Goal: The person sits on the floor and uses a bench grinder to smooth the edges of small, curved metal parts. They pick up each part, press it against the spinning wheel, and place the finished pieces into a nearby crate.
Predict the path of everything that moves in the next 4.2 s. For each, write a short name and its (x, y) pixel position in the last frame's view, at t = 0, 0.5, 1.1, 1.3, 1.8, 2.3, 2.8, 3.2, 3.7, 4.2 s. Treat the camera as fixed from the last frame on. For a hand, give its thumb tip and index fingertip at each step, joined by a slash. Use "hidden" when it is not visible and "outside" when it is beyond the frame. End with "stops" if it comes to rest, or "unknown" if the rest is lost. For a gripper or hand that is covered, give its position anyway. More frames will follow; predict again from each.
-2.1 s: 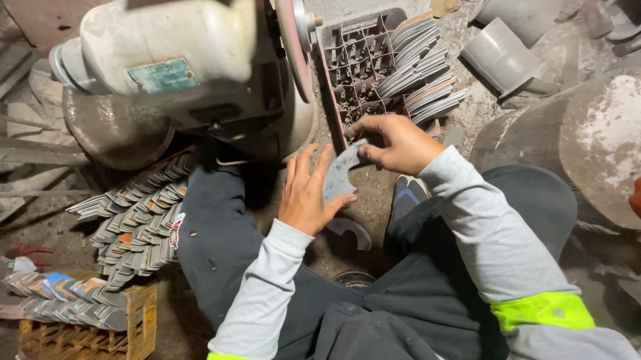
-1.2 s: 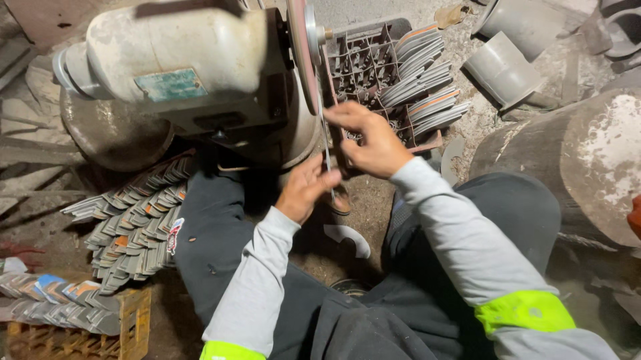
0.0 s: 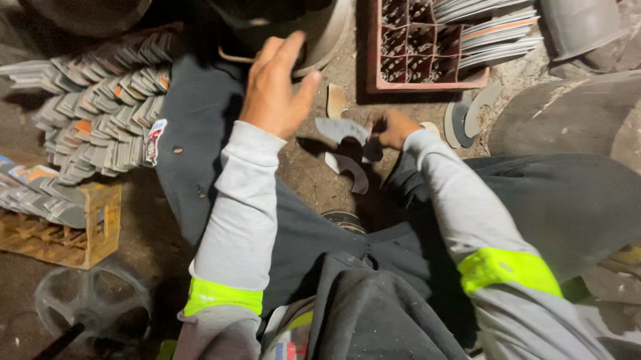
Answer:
grey curved metal plate: (344, 128) (347, 167) stops
rust-stained cream curved plate: (335, 100) (328, 90) (357, 96) (471, 109) outside (475, 33) outside outside (476, 8) outside
left hand: (314, 73)/(299, 31) (326, 79)/(313, 45) (343, 100)/(331, 61) (387, 143)/(398, 117) (394, 37)/(392, 28) (383, 104)/(377, 56) (400, 50)/(403, 35) (393, 76)/(397, 67) (399, 96)/(398, 68) (396, 31)/(399, 29)
right hand: (373, 138)/(371, 131) (349, 142)/(352, 122) (409, 70)/(396, 48) (463, 57)/(456, 46) outside (441, 67)/(428, 21) (429, 2)/outside (418, 28)/outside (439, 23)/outside outside

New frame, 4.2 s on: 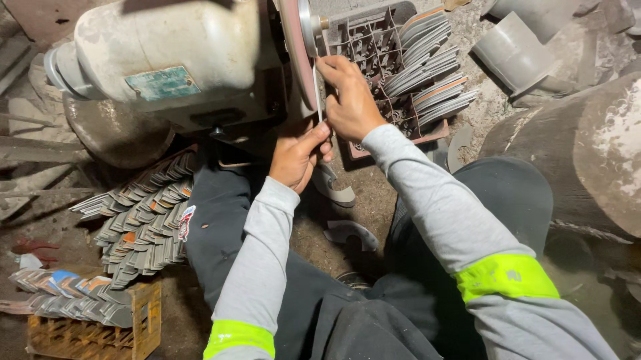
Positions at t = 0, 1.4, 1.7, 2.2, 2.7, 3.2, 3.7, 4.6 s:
rust-stained cream curved plate: (319, 100) (313, 99) (327, 152) (323, 107) (332, 152) (351, 126) (335, 103) (341, 171)
left hand: (323, 129)/(327, 126) (322, 125)/(325, 108) (348, 196)/(316, 151) (342, 156)/(337, 127) (338, 201)/(314, 147) (355, 188)/(329, 156) (345, 154)/(349, 136) (318, 206)/(308, 174)
right hand: (336, 94)/(320, 60) (330, 101)/(312, 62) (355, 147)/(331, 121) (339, 117)/(323, 88) (365, 132)/(338, 123) (362, 156)/(368, 142) (346, 108)/(333, 84) (370, 154)/(361, 100)

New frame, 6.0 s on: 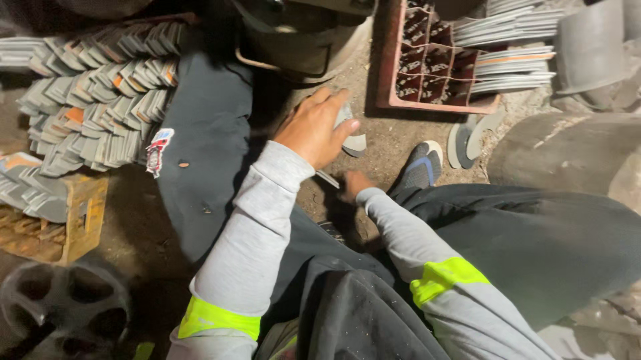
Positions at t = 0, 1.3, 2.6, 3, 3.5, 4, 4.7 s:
grey curved metal plate: (327, 179) (400, 129) (503, 89) hidden hidden hidden hidden
rust-stained cream curved plate: (327, 179) (379, 121) (496, 90) hidden hidden hidden hidden
beige curved metal plate: (353, 143) (353, 143) (353, 143) (367, 134) (391, 118) (430, 93) (408, 133)
grey curved metal plate: (327, 179) (379, 121) (496, 90) hidden hidden hidden hidden
left hand: (353, 124)/(344, 93) (377, 104)/(370, 81) (415, 134)/(406, 108) (398, 121)/(390, 99) (387, 116)/(375, 95) (406, 158)/(400, 102) (400, 121)/(416, 92)
right hand: (340, 195)/(336, 175) (394, 155)/(404, 120) (501, 85)/(495, 89) (357, 132)/(359, 119) (338, 144)/(344, 131) (415, 134)/(428, 102) (429, 179)/(419, 187)

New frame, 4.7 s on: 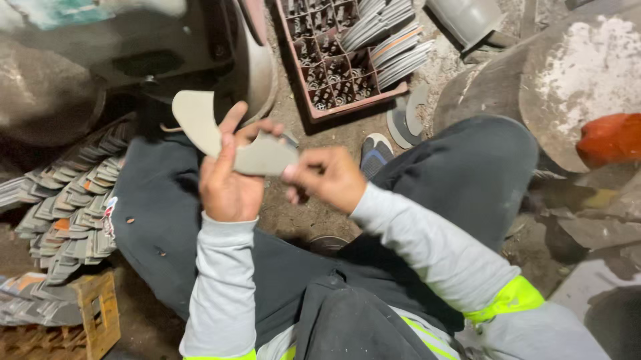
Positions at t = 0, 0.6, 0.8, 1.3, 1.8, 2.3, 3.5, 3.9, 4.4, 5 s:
beige curved metal plate: (228, 146) (186, 159) (194, 158) (201, 158) (192, 163) (176, 172) (166, 182) (162, 181) (156, 182) (146, 169)
metal cutting snips: hidden (413, 217) (413, 217) (412, 219) (409, 207) (401, 168) (241, 210) (243, 212) (244, 215) (254, 227)
left hand: (226, 140)/(240, 114) (162, 131)/(188, 146) (179, 127)/(197, 136) (185, 128)/(204, 135) (168, 135)/(189, 136) (129, 155)/(158, 165) (115, 171)/(150, 163) (113, 171)/(148, 162) (113, 170)/(152, 177) (146, 165)/(183, 163)
right hand: (281, 172)/(282, 181) (426, 181)/(434, 182) (398, 229)/(412, 211) (406, 231)/(422, 221) (416, 214)/(431, 220) (402, 203)/(382, 179) (251, 226)/(259, 219) (253, 227)/(256, 215) (257, 231)/(246, 201) (267, 243)/(257, 225)

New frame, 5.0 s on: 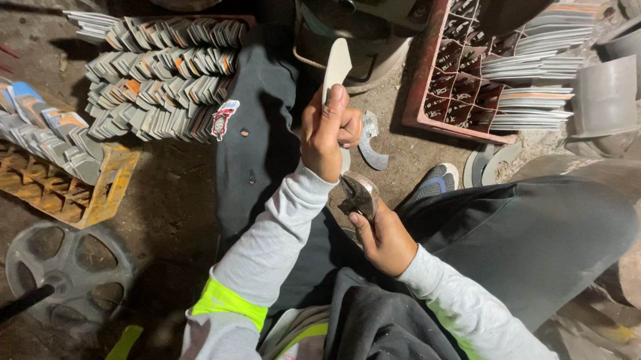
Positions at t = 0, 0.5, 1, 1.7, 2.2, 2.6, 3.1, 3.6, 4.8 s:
beige curved metal plate: (335, 88) (307, 110) (307, 110) (370, 137) (425, 165) (512, 146) (484, 39) (480, 56) (477, 69)
metal cutting snips: (360, 197) (359, 184) (363, 183) hidden hidden hidden hidden hidden hidden
left hand: (336, 83)/(357, 101) (277, 70)/(300, 96) (272, 74)/(298, 93) (350, 131)/(351, 121) (400, 173)/(417, 157) (488, 175)/(475, 94) (457, 94)/(459, 80) (454, 117)/(458, 108) (447, 137)/(461, 114)
right hand: (352, 217)/(348, 194) (354, 202)/(350, 198) (355, 199)/(353, 197) (553, 210)/(547, 216) outside (553, 117)/(553, 97) (509, 46)/(518, 7) (495, 88)/(506, 30) (487, 103)/(492, 53)

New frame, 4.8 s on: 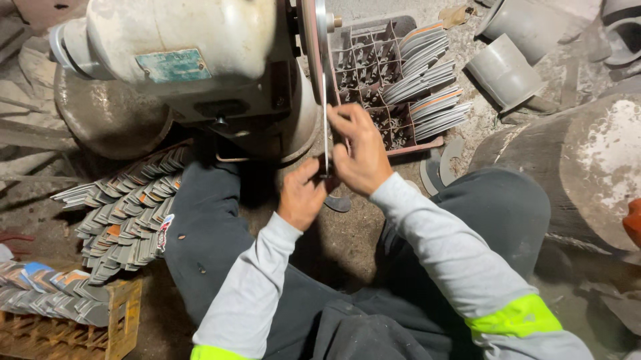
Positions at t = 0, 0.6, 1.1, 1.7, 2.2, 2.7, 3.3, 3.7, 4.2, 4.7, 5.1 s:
beige curved metal plate: (325, 125) (330, 106) (345, 133) (325, 97) (336, 161) (345, 126) (326, 129) (326, 135) (327, 125) (325, 112) (343, 151)
left hand: (336, 181)/(337, 159) (332, 156)/(337, 135) (338, 189)/(334, 160) (332, 133)/(331, 116) (374, 211)/(357, 189) (351, 174)/(336, 140) (331, 151)/(338, 138) (331, 177)/(311, 142) (334, 172)/(337, 143) (329, 145)/(330, 135) (318, 180)/(317, 138)
right hand: (346, 146)/(327, 111) (342, 113)/(330, 88) (354, 149)/(338, 123) (341, 101)/(328, 65) (360, 181)/(346, 156) (363, 124)/(353, 103) (341, 123)/(323, 89) (366, 145)/(344, 122) (344, 137)/(329, 107) (342, 114)/(323, 81) (373, 134)/(354, 134)

